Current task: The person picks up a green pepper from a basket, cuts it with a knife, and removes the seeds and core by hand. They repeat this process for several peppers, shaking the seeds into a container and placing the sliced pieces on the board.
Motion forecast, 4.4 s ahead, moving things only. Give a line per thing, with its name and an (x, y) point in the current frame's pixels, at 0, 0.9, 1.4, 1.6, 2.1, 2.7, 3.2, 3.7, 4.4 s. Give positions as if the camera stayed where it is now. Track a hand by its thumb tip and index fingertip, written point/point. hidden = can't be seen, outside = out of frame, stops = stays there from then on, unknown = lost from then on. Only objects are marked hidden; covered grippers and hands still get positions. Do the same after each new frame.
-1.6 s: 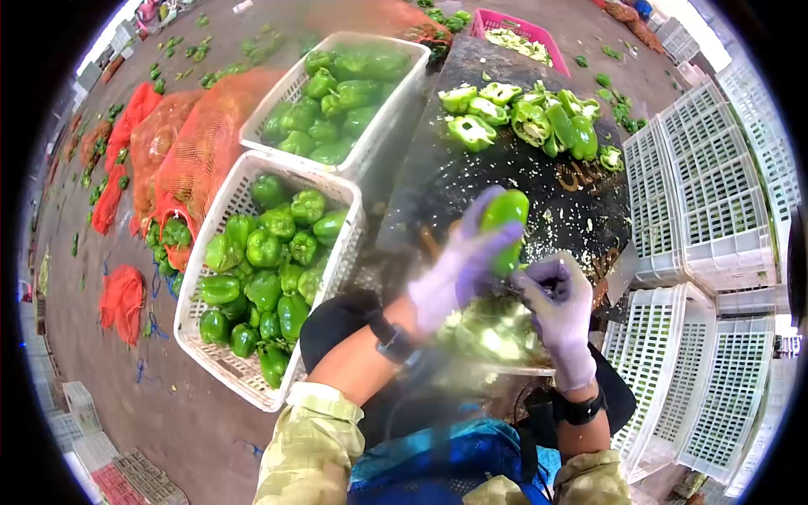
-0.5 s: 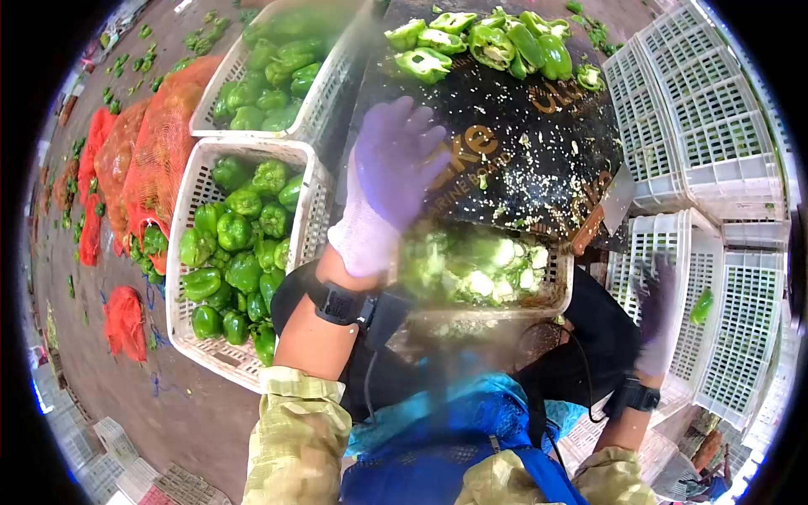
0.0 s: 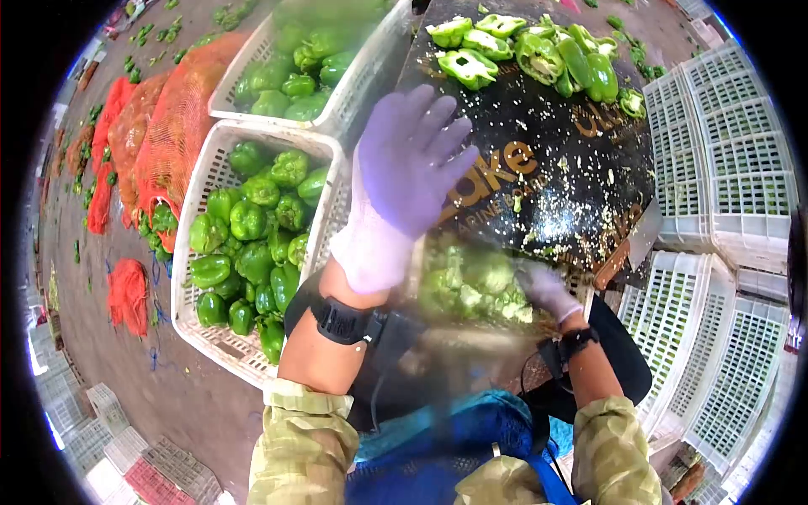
green pepper half: (468, 68) (454, 62) (462, 129) (474, 224) (525, 241) (525, 192) (533, 211) (522, 200) (684, 268)
left hand: (395, 99)/(431, 95) (337, 105)/(369, 92) (416, 144)/(419, 116) (490, 226)/(492, 150) (533, 232)/(542, 182) (536, 187)/(539, 160) (552, 206)/(556, 184) (534, 178)/(530, 142) (535, 163)/(556, 165)
right hand: (510, 279)/(514, 276) (478, 87)/(464, 64) (465, 151)/(468, 115) (476, 249)/(478, 195) (568, 230)/(594, 215) (514, 230)/(509, 234) (527, 269)/(530, 241) (541, 300)/(556, 244) (681, 321)/(679, 295)

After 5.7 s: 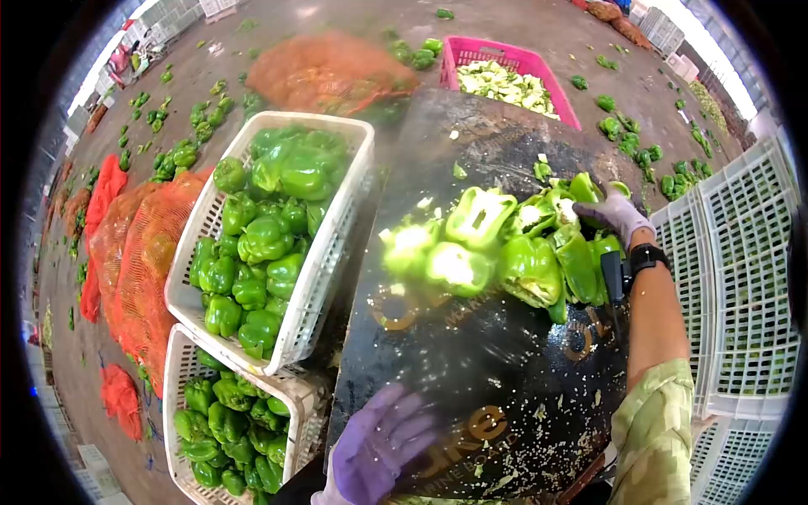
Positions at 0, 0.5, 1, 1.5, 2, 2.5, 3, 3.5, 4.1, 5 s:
green pepper half: (640, 278) (640, 278) (638, 275) (617, 353) outside outside outside outside outside hidden
green pepper half: (530, 269) (460, 353) (409, 394) stops
round green pepper piece with white core: hidden (520, 330) (461, 445) stops
green pepper half: (586, 197) (563, 284) (556, 354) stops
green pepper half: (606, 263) (567, 388) (576, 424) stops
long green pepper piece: (576, 263) (539, 395) (525, 460) (525, 460) (525, 460) (525, 460) (525, 460) (525, 460) (525, 460) (552, 450)
left hand: (359, 413)/(399, 388) (368, 425)/(405, 403) (382, 436)/(403, 410) outside/(439, 454) outside outside outside outside outside outside
right hand: (581, 211)/(593, 174) (556, 332)/(560, 301) (635, 298)/(649, 252) (609, 386)/(607, 347) outside outside outside outside outside (541, 484)/(568, 449)

